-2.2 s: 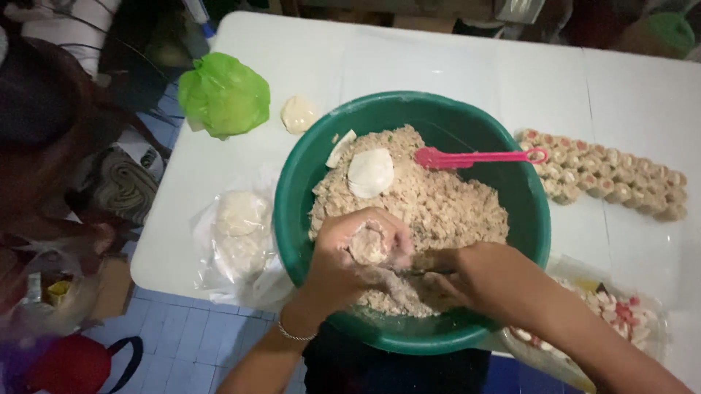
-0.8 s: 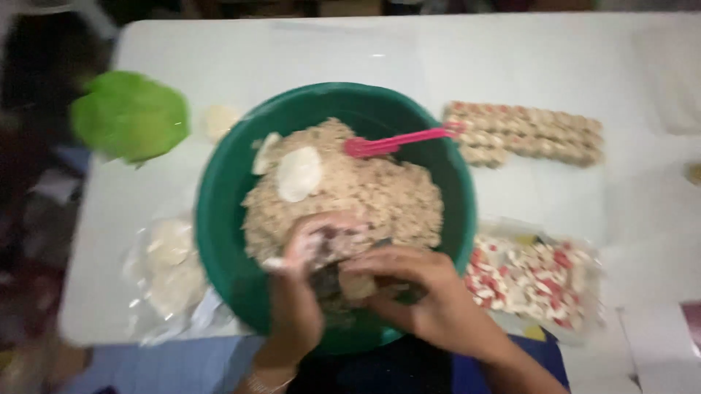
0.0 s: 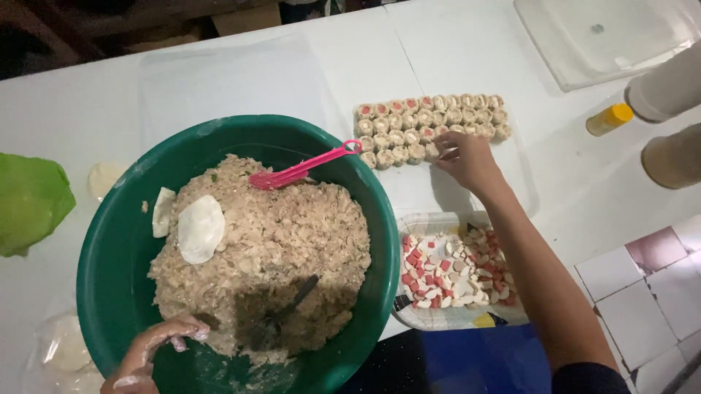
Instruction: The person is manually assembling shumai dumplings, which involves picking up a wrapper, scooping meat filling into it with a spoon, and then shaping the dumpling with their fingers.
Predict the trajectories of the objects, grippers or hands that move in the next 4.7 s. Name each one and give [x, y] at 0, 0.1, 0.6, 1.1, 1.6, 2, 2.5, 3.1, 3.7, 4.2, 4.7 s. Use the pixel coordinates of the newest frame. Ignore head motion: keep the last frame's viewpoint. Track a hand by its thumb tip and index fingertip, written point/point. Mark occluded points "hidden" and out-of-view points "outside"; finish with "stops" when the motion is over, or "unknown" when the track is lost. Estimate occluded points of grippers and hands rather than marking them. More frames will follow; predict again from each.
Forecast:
metal spoon: [287, 309] [287, 309] [287, 309] [287, 309] [287, 309] [275, 318] [276, 318] [270, 327] [292, 249] [275, 314] [256, 322]
round wrapper / shumai dumpling: [200, 229] [200, 229] [200, 229] [200, 229] [200, 228] [188, 224] [202, 227] [140, 226] [156, 224] [136, 253] [120, 232]
left hand: [156, 377]/[194, 324] [152, 376]/[193, 328] [161, 383]/[198, 330] [205, 318]/[206, 300] [206, 228]/[198, 218] [155, 213]/[165, 209] [185, 219]/[186, 216] [100, 206]/[137, 184] [152, 221]/[136, 209] [119, 239]/[103, 230] [96, 246]/[111, 218]
right hand: [436, 165]/[435, 141] [437, 165]/[436, 141] [428, 161]/[435, 142] [426, 174]/[437, 145] [306, 294]/[318, 275] [297, 299]/[321, 294] [295, 303]/[310, 285] [278, 335]/[304, 314] [293, 276]/[322, 297] [333, 328]/[283, 316] [275, 336]/[280, 350]

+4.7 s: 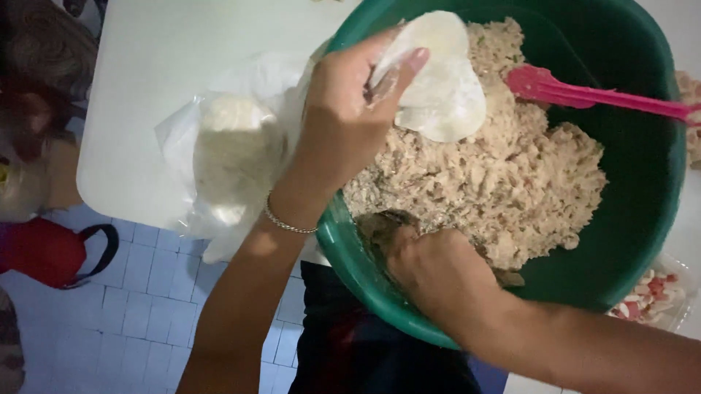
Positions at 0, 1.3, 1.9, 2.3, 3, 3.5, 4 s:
metal spoon: [394, 221] [424, 227] [409, 236] [442, 262] [558, 222] [523, 259] [489, 239]
round wrapper / shumai dumpling: [422, 53] [415, 58] [422, 50] [423, 62] [555, 251] [506, 238] [487, 232]
left hand: [420, 58]/[416, 25] [394, 49]/[382, 77] [410, 42]/[426, 32] [415, 75]/[416, 40] [536, 229]/[539, 246] [497, 234]/[475, 195] [461, 228]/[438, 184]
right hand: [424, 252]/[419, 266] [495, 268]/[472, 241] [446, 277]/[453, 288] [488, 294]/[475, 319] [644, 303]/[595, 312] [597, 304]/[603, 330] [546, 311]/[550, 298]

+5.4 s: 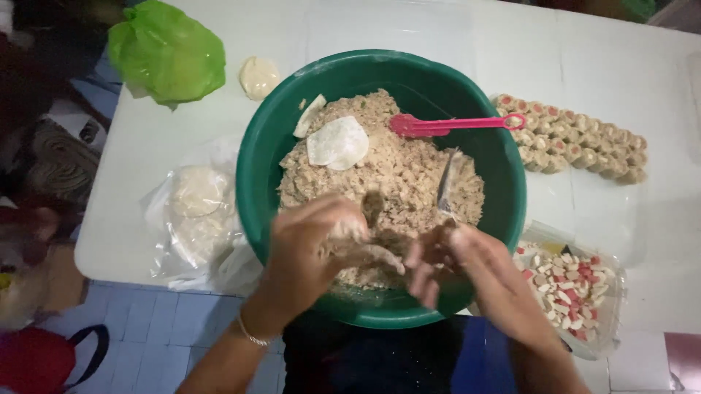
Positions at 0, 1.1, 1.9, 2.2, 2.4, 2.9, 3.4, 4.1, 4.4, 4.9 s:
metal spoon: [445, 206] [380, 232] [382, 230] [383, 236] [394, 220] [394, 237] [388, 239] [329, 256] [332, 265] [401, 242]
round wrapper / shumai dumpling: [346, 235] [346, 226] [349, 224] [349, 229] [350, 212] [352, 227] [359, 233] [307, 180] [294, 172] [348, 229]
left hand: [383, 252]/[367, 234] [377, 240]/[370, 221] [379, 240]/[368, 218] [375, 237]/[368, 231] [368, 242]/[360, 183] [363, 222]/[366, 225] [375, 247]/[362, 234] [337, 191]/[322, 182] [328, 180]/[308, 160] [382, 259]/[377, 227]
right hand: [447, 237]/[427, 269] [422, 279]/[409, 241] [413, 262]/[420, 255] [413, 261]/[413, 258] [419, 247]/[433, 251] [424, 263]/[434, 259] [418, 268]/[414, 251] [365, 278]/[339, 255] [373, 290]/[341, 254] [430, 240]/[444, 258]

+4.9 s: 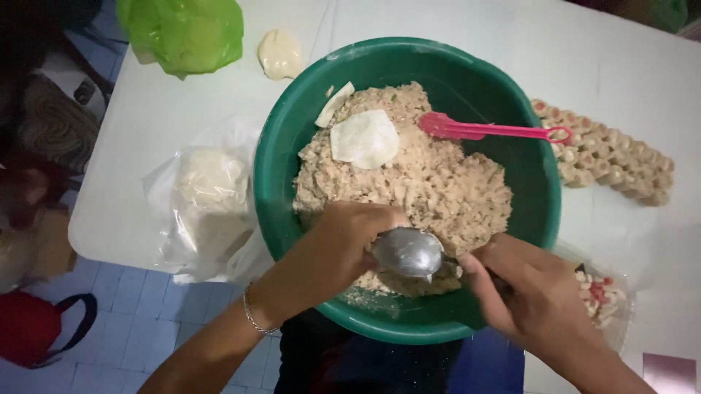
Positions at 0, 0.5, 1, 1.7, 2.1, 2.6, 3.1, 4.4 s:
metal spoon: [434, 258] [484, 273] [444, 269] [455, 250] [449, 261] [449, 256] [506, 216] [449, 256]
round wrapper / shumai dumpling: [383, 243] [392, 239] [405, 255] [397, 228] [400, 242] [405, 244] [410, 237] [414, 246]
left hand: [421, 281]/[415, 243] [406, 281]/[396, 253] [430, 257]/[428, 248] [404, 246]/[423, 192] [412, 242]/[433, 227] [436, 252]/[434, 239] [450, 283]/[443, 179] [440, 260]/[442, 237]
right hand: [467, 261]/[479, 281] [504, 286]/[524, 316] [486, 314]/[478, 280] [490, 295]/[493, 282] [493, 306]/[487, 279] [485, 303]/[485, 276] [527, 260]/[531, 252] [481, 294]/[496, 287]

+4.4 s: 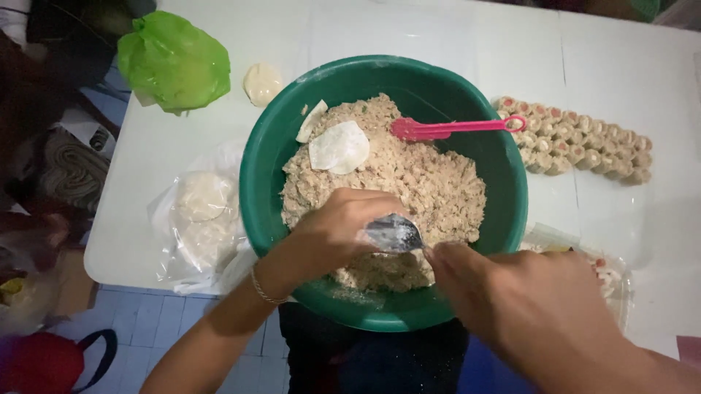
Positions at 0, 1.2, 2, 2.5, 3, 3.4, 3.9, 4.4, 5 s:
metal spoon: [414, 242] [411, 231] [410, 230] [428, 227] [394, 254] [413, 245] stops
round wrapper / shumai dumpling: [378, 234] [375, 220] [368, 218] [370, 207] [362, 204] [392, 203] [373, 262] [630, 210] [590, 171]
left hand: [399, 243]/[404, 224] [384, 224]/[399, 206] [378, 214]/[387, 218] [390, 226]/[380, 204] [404, 242]/[392, 200] [360, 236]/[400, 177] [292, 214]/[387, 184] [311, 226]/[328, 217] [266, 251]/[285, 229]
right hand: [445, 273]/[460, 266] [439, 261]/[447, 244] [434, 258]/[453, 259] [450, 250]/[467, 258] [424, 259]/[429, 232] [406, 266]/[414, 213] [374, 281]/[371, 243] [601, 231]/[604, 202] [574, 181]/[585, 168]

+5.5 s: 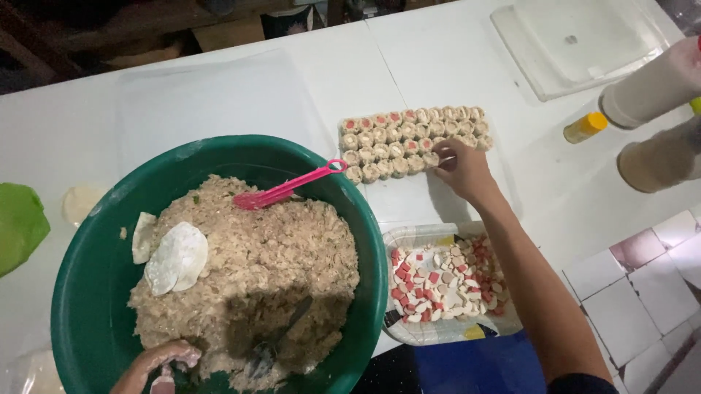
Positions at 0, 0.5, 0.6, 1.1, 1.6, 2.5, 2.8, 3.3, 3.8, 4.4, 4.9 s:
metal spoon: [282, 332] [282, 332] [282, 332] [282, 332] [262, 353] [205, 357] [222, 375] [207, 356] [219, 384] [246, 322] [290, 343]
round white dumpling wrapper: [177, 257] [177, 257] [177, 257] [177, 257] [177, 259] [97, 266] [87, 271] [73, 267] [82, 268] [194, 353] [225, 368]
left hand: outside/[185, 343] [178, 356]/[198, 345] [182, 353]/[198, 345] [175, 270]/[171, 245] [172, 265]/[165, 268] [97, 280]/[80, 258] [83, 279]/[56, 256] [73, 274]/[59, 256] [78, 274]/[71, 251] [149, 368]/[184, 388] [201, 365]/outside
right hand: [431, 170]/[433, 152] [436, 170]/[438, 149] [436, 171]/[437, 148] [393, 213]/[389, 192] [304, 321]/[317, 300] [252, 373]/[231, 355] [257, 371]/[251, 364] [231, 366]/[234, 365] [240, 384]/[254, 389] [286, 323]/[326, 357] [314, 337]/[344, 342]

